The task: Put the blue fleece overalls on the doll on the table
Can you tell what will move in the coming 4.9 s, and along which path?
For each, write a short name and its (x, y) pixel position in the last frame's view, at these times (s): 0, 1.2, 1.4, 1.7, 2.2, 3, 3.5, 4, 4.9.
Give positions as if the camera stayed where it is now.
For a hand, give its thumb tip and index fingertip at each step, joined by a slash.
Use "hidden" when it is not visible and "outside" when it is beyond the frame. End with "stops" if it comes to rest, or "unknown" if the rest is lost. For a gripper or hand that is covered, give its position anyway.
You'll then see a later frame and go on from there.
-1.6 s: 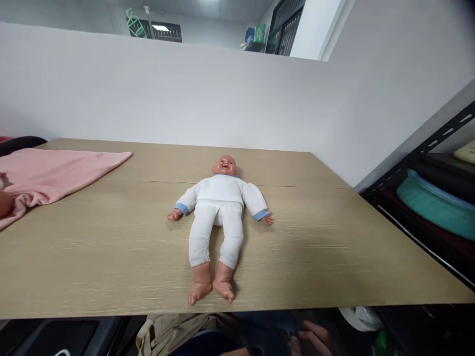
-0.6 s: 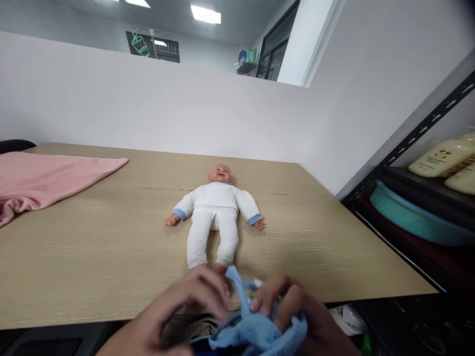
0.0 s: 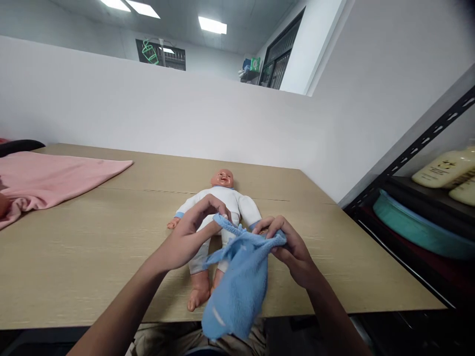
blue fleece overalls: (239, 274) (233, 238) (228, 249) (235, 241) (225, 231) (229, 241) (230, 238) (226, 237) (230, 245)
left hand: (226, 219)/(226, 221) (232, 201)/(230, 203) (241, 215)/(243, 215) (225, 201)/(231, 192) (237, 204)/(234, 196) (233, 206)/(230, 207) (235, 197)/(228, 199) (239, 202)/(233, 199) (232, 212)/(228, 208)
right hand: (271, 245)/(268, 241) (271, 209)/(273, 208) (254, 231)/(254, 199) (248, 229)/(247, 220) (260, 211)/(248, 198) (247, 229)/(237, 203) (251, 201)/(251, 196) (246, 199)/(239, 188) (239, 233)/(231, 225)

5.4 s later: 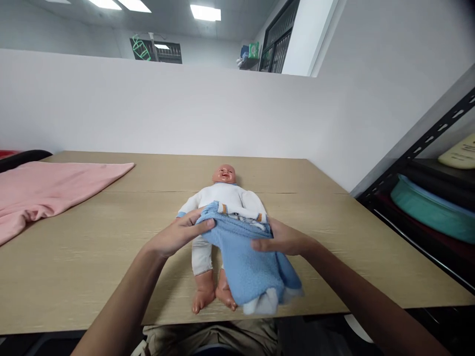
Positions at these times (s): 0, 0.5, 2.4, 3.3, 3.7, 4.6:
blue fleece overalls: (249, 255) (234, 262) (216, 296) (217, 271) (210, 256) (220, 255)
baby doll in white outfit: (223, 200) (223, 200) (223, 200) (216, 210) (215, 208) (220, 209)
left hand: (219, 224)/(225, 222) (204, 251)/(228, 240) (192, 288)/(198, 268) (188, 262)/(193, 251) (186, 236)/(191, 227) (190, 224)/(201, 230)
right hand: (247, 244)/(234, 223) (233, 224)/(222, 222) unknown

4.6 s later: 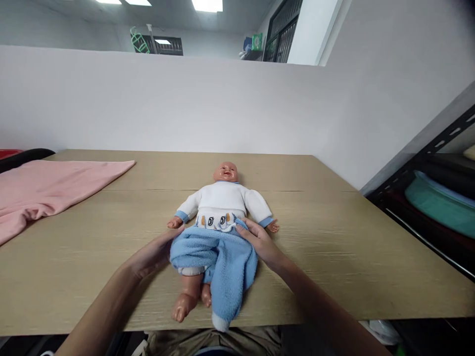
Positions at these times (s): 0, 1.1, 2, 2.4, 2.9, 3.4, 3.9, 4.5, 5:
blue fleece overalls: (221, 257) (226, 257) (227, 252) (227, 252) (232, 256) (240, 265) (242, 283) (236, 276) (239, 263)
left hand: (190, 225)/(201, 231) (213, 260)/(221, 248) (228, 236)/(239, 237) (216, 265)/(240, 257) (226, 259)/(226, 262) (234, 269)/(239, 258) (233, 275)/(240, 255) (238, 267)/(249, 245) (236, 264)/(245, 253)
right hand: (236, 226)/(230, 225) (256, 244)/(238, 229) (244, 241)/(235, 241) (231, 274)/(227, 260) (244, 257)/(237, 256) (259, 262)/(258, 255) (252, 298)/(253, 270) (253, 289)/(261, 270) (259, 270)/(262, 254)

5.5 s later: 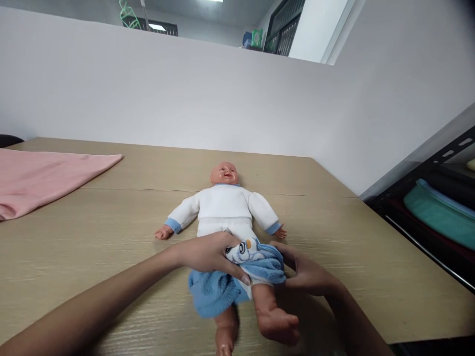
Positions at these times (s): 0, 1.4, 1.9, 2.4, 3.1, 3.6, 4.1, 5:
blue fleece overalls: (237, 274) (232, 246) (228, 234) stops
baby doll in white outfit: (225, 218) (227, 206) (225, 203) (227, 206) (227, 207) (229, 206) (228, 208) (231, 215)
left hand: (254, 287)/(246, 273) (213, 220)/(212, 216) (208, 206)/(208, 212) (202, 202)/(206, 208) (205, 205)/(208, 207) (205, 198)/(209, 196) (200, 196)/(205, 200) (200, 201)/(200, 200)
right hand: (273, 290)/(257, 259) (244, 211)/(245, 216) (244, 205)/(244, 215) (253, 207)/(246, 208) (243, 199)/(242, 206) (255, 201)/(250, 200) (260, 200)/(255, 205) (192, 201)/(178, 198)

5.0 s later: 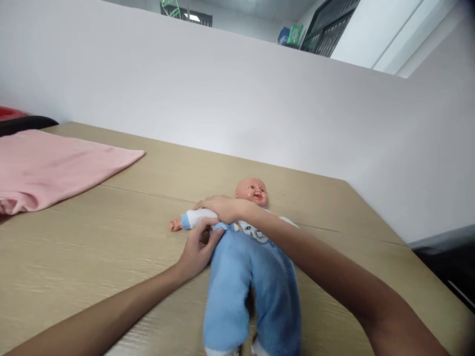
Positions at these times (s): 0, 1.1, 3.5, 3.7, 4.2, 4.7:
blue fleece overalls: (251, 277) (239, 272) (259, 278) (264, 279) (265, 272) (258, 269)
baby doll in white outfit: (250, 242) (245, 242) (256, 246) (259, 248) (258, 244) (256, 241)
left hand: (222, 229)/(221, 225) (210, 217)/(207, 218) (243, 201)/(241, 202) (244, 209)/(240, 206) (223, 227)/(229, 211) (224, 217)/(231, 205)
right hand: (210, 222)/(196, 215) (218, 215)/(215, 212) (252, 205)/(256, 210) (251, 210)/(259, 216) (258, 206)/(266, 213) (308, 240)/(308, 231)

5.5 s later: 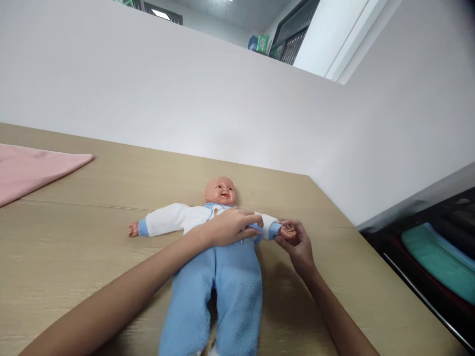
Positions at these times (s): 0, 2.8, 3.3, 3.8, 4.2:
blue fleece overalls: (217, 272) (217, 281) (212, 282) stops
left hand: (261, 234)/(260, 233) (243, 214)/(248, 210) (238, 210)/(246, 210) (234, 209)/(239, 208) (229, 211)/(233, 207)

